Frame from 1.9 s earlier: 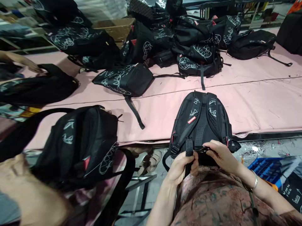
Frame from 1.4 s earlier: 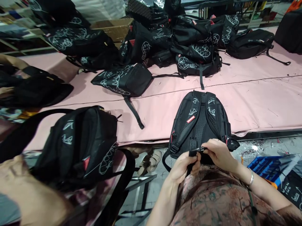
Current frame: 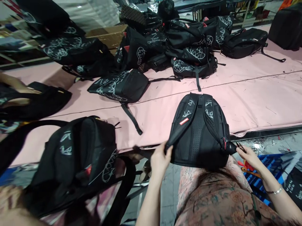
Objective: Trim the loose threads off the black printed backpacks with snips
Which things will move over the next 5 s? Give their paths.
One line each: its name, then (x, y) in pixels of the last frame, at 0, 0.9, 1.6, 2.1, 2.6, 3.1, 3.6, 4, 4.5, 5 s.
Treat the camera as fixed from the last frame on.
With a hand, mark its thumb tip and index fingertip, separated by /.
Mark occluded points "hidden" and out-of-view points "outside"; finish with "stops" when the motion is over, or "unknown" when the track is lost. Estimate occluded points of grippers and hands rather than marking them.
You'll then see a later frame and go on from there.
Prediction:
black thread snips with red ribbon: (241, 148) (262, 152) (246, 144) (236, 139) (212, 147) (215, 146) (224, 137) (222, 136) (215, 146) (226, 137)
left hand: (171, 147)/(165, 140) (205, 151)/(207, 145) (186, 138)/(190, 136) (207, 150)/(207, 141) (212, 152)/(213, 146) (214, 152)/(217, 146) (211, 148)/(213, 143) (214, 151)/(214, 149) (209, 150)/(208, 146) (187, 138)/(189, 141)
right hand: (235, 149)/(233, 149) (248, 157)/(245, 161) (235, 146)/(240, 150) (238, 145)/(236, 139) (218, 147)/(215, 143) (221, 148)/(217, 143) (224, 141)/(221, 137) (214, 140)/(217, 143) (220, 149)/(218, 145) (224, 140)/(222, 136)

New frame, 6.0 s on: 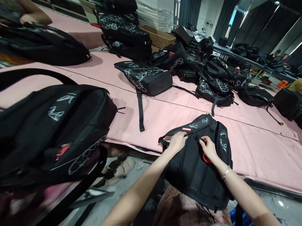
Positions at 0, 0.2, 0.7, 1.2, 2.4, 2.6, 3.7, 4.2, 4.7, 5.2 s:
black printed backpack: (200, 160) (200, 161) (200, 161) (200, 160) (201, 159) (202, 161) (207, 162) (220, 154) (225, 126) (235, 127)
black thread snips with red ribbon: (202, 141) (198, 140) (194, 137) (194, 137) (207, 144) (207, 145) (244, 169) (256, 163) (242, 166) (239, 171)
left hand: (186, 137)/(186, 135) (188, 139)/(188, 137) (187, 135)/(188, 137) (188, 134)/(188, 136) (181, 138)/(182, 133) (180, 139)/(181, 133) (191, 130)/(189, 130) unknown
right hand: (200, 140)/(201, 139) (198, 141)/(199, 140) (194, 139)/(195, 138) (194, 139)/(195, 139) (209, 145)/(208, 146) (210, 146)/(209, 146) (243, 167)/(236, 167) (255, 161)/(248, 155) (237, 170)/(245, 160) (238, 177)/(238, 163)

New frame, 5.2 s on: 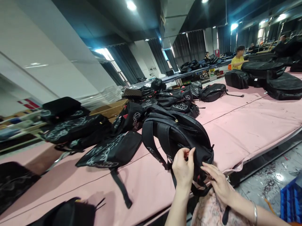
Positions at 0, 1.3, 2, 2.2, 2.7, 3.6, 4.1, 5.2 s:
black printed backpack: (178, 144) (177, 144) (176, 145) (175, 143) (175, 141) (179, 150) (186, 151) (184, 155)
black thread snips with red ribbon: (208, 174) (203, 157) (205, 157) (205, 148) (200, 146) (191, 143) (198, 138) (181, 141)
left hand: (192, 151)/(189, 152) (190, 152)/(191, 153) (189, 154)/(191, 155) (188, 153)/(186, 145) (193, 148)/(186, 152) (176, 159)/(171, 165) (167, 141)/(165, 139) (168, 134)/(167, 138)
right hand: (211, 179)/(201, 168) (199, 148)/(201, 162) (199, 150)/(202, 162) (199, 150)/(198, 144) (194, 151)/(192, 141) (189, 142)/(186, 136) (193, 136)/(189, 136) (181, 144)/(181, 144)

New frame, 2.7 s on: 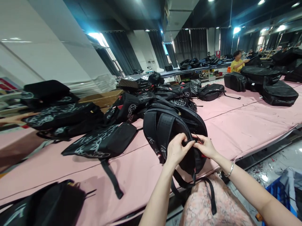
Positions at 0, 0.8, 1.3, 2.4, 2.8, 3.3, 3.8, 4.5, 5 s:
black printed backpack: (176, 133) (178, 141) (186, 142) (185, 145) (185, 147) (184, 144) (183, 144) (170, 151) (169, 149)
black thread snips with red ribbon: (198, 140) (190, 136) (197, 132) (182, 132) (182, 132) (188, 132) (195, 131) (199, 125) (201, 160)
left hand: (192, 141)/(185, 144) (176, 150)/(170, 155) (169, 130)/(167, 129) (171, 125)/(170, 128) (171, 125)/(169, 129) (175, 141)/(173, 151) (170, 163)/(175, 161) (164, 147)/(161, 141) (162, 144)/(165, 139)
right hand: (192, 144)/(190, 135) (189, 135)/(186, 130) (193, 129)/(189, 130) (182, 135)/(182, 135) (184, 135)/(182, 136) (189, 133)/(186, 135) (193, 132)/(192, 130) (191, 130)/(191, 123) (188, 170)/(191, 174)

